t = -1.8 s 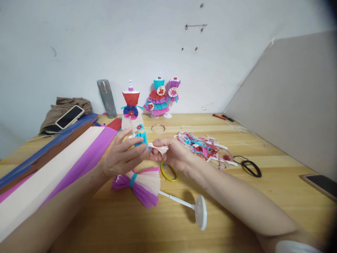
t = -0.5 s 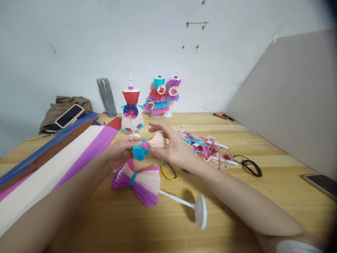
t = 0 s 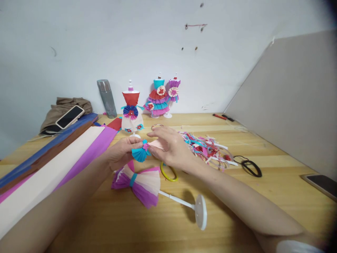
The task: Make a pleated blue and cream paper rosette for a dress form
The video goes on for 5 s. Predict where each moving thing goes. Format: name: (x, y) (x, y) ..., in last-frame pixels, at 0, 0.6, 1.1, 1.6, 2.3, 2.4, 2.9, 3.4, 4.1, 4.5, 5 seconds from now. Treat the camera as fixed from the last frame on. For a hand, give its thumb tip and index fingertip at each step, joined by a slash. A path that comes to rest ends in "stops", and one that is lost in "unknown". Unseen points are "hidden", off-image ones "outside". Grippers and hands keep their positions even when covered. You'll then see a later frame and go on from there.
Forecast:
right hand: (149, 146)/(147, 139) (153, 144)/(150, 149) (154, 145)/(152, 149) (151, 146)/(151, 148) (155, 146)/(153, 150) (156, 144)/(154, 149) (153, 149)/(151, 145) (153, 150)/(152, 150) (153, 148)/(151, 148) (157, 148)/(147, 144) (151, 145)/(148, 149)

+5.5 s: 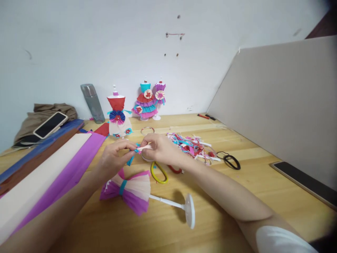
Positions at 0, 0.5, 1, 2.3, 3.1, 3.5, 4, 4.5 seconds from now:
blue pleated paper fan: (132, 157) (131, 161) (119, 160) (135, 159) (120, 148) (116, 147) (121, 148) (123, 151)
cream pleated paper fan with pink tip: (145, 148) (146, 142) hidden (144, 165) stops
left hand: (136, 152)/(137, 152) (136, 153)/(133, 153) (117, 154)/(119, 152) (138, 152)/(135, 151) (124, 142)/(124, 142) (122, 140)/(121, 140) (126, 142)/(124, 140) (128, 144)/(126, 142)
right hand: (145, 151)/(142, 152) (145, 143)/(140, 143) (136, 161)/(135, 161) (145, 150)/(146, 152) (148, 149)/(147, 152) (136, 156)/(136, 158) (148, 150)/(148, 151) (148, 151)/(147, 155)

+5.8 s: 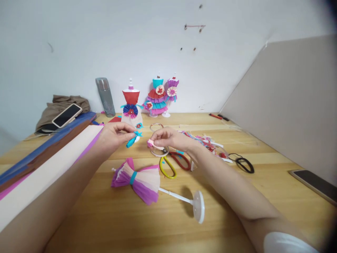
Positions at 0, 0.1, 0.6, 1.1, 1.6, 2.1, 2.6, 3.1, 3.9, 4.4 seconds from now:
blue pleated paper fan: (133, 141) (133, 142) (136, 149) (138, 142) (133, 147) (136, 149) (139, 149) (145, 139) (145, 147) (142, 150)
cream pleated paper fan with pink tip: (156, 146) (157, 144) (158, 136) (157, 137) (155, 138) (157, 143) (163, 144) (156, 149) (158, 152) (159, 152)
left hand: (140, 136)/(136, 133) (140, 136)/(137, 133) (140, 147)/(141, 154) (134, 140)/(137, 148) (140, 140)/(136, 139) (141, 141)/(140, 140) (144, 141)/(142, 141) (145, 143)/(148, 147) (147, 141)/(153, 140) (140, 139)/(147, 133)
right hand: (151, 145)/(149, 147) (156, 141)/(150, 143) (153, 131)/(154, 130) (152, 132)/(153, 131) (152, 133)/(154, 135) (153, 140)/(152, 141) (155, 137)/(158, 142) (148, 149)/(148, 140) (156, 143)/(158, 149) (152, 147)/(153, 150)

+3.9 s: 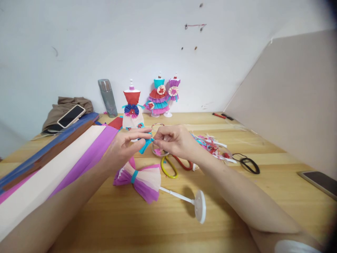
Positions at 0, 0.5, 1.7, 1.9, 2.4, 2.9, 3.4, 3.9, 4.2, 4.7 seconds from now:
blue pleated paper fan: (146, 145) (142, 149) (138, 142) (139, 142) (137, 141) (141, 145) (139, 145) stops
cream pleated paper fan with pink tip: (158, 151) (159, 151) (159, 147) (157, 145) (159, 140) (159, 136) (157, 144) (157, 144) (159, 142) (160, 139)
left hand: (147, 140)/(153, 139) (140, 138)/(147, 132) (140, 142)/(145, 143) (139, 142)/(144, 143) (141, 141)/(144, 141) (144, 145)/(145, 149) (142, 145)/(145, 150) (141, 144)/(145, 148) (142, 146)/(147, 145) (142, 146)/(148, 149)
right hand: (156, 142)/(159, 148) (152, 146)/(153, 149) (149, 142)/(147, 138) (150, 136)/(157, 141) (156, 144)/(154, 138) (158, 142)/(154, 135) (151, 149)/(150, 148) (151, 148)/(151, 148) (153, 147)/(154, 146) (155, 145)/(157, 143)

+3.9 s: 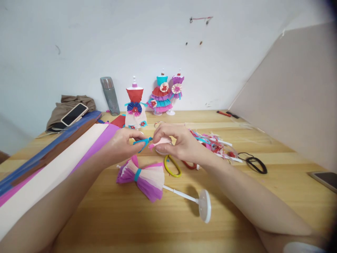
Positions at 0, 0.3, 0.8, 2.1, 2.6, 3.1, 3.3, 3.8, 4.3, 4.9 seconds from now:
left hand: (144, 142)/(148, 146) (145, 144)/(151, 144) (146, 144)/(151, 147) (144, 146)/(147, 152) (144, 147)/(147, 150) (143, 146)/(145, 150) (144, 146)/(145, 151) (149, 140)/(148, 135) (144, 139)/(145, 145) (148, 141)/(147, 136)
right hand: (155, 147)/(155, 146) (156, 145)/(157, 144) (159, 143)/(160, 141) (155, 146)/(151, 144) (155, 147)/(150, 146) (155, 147)/(151, 148) (157, 146)/(152, 148) (157, 143)/(155, 146) stops

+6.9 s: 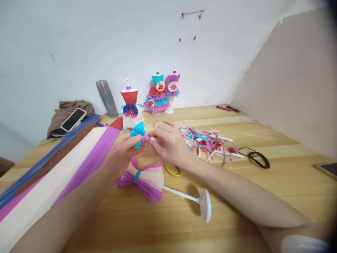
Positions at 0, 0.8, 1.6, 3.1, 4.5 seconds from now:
blue pleated paper fan: (138, 134) (136, 137) (137, 138) (140, 142) (137, 142)
cream pleated paper fan with pink tip: (152, 138) (150, 140) (150, 139) (153, 142) (157, 147)
left hand: (143, 135)/(145, 137) (145, 136)/(144, 137) (146, 139)/(145, 138) (151, 144)/(148, 144) (149, 141)/(148, 139)
right hand: (150, 138)/(148, 140) (151, 140)/(145, 137) (153, 137)/(149, 138) (154, 141)/(153, 145) (150, 141)/(146, 138)

